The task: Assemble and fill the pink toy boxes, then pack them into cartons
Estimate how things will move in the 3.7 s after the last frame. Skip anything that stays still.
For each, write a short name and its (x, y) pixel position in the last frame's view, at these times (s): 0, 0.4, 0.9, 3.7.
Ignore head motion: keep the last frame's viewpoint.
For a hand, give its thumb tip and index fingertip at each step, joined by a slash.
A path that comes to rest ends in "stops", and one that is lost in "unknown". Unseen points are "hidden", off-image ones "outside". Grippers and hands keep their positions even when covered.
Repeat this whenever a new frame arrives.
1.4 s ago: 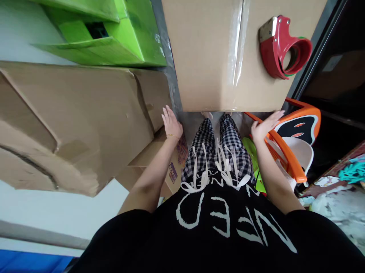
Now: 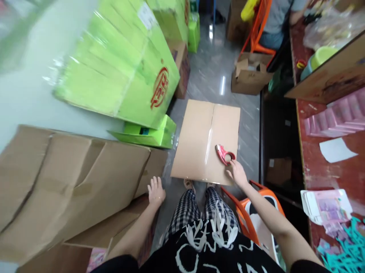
large brown cardboard carton: (207, 142) (207, 142) (207, 142) (196, 115)
left hand: (163, 187)/(160, 176) (210, 156)/(211, 149) (211, 130)/(211, 122) (208, 133)/(201, 135)
right hand: (230, 171)/(231, 162) (224, 162)/(223, 162) (220, 158)/(219, 159) (243, 62)/(243, 63)

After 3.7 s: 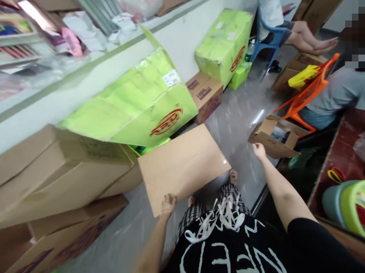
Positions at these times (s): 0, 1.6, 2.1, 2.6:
large brown cardboard carton: (182, 167) hidden (174, 190) (223, 163)

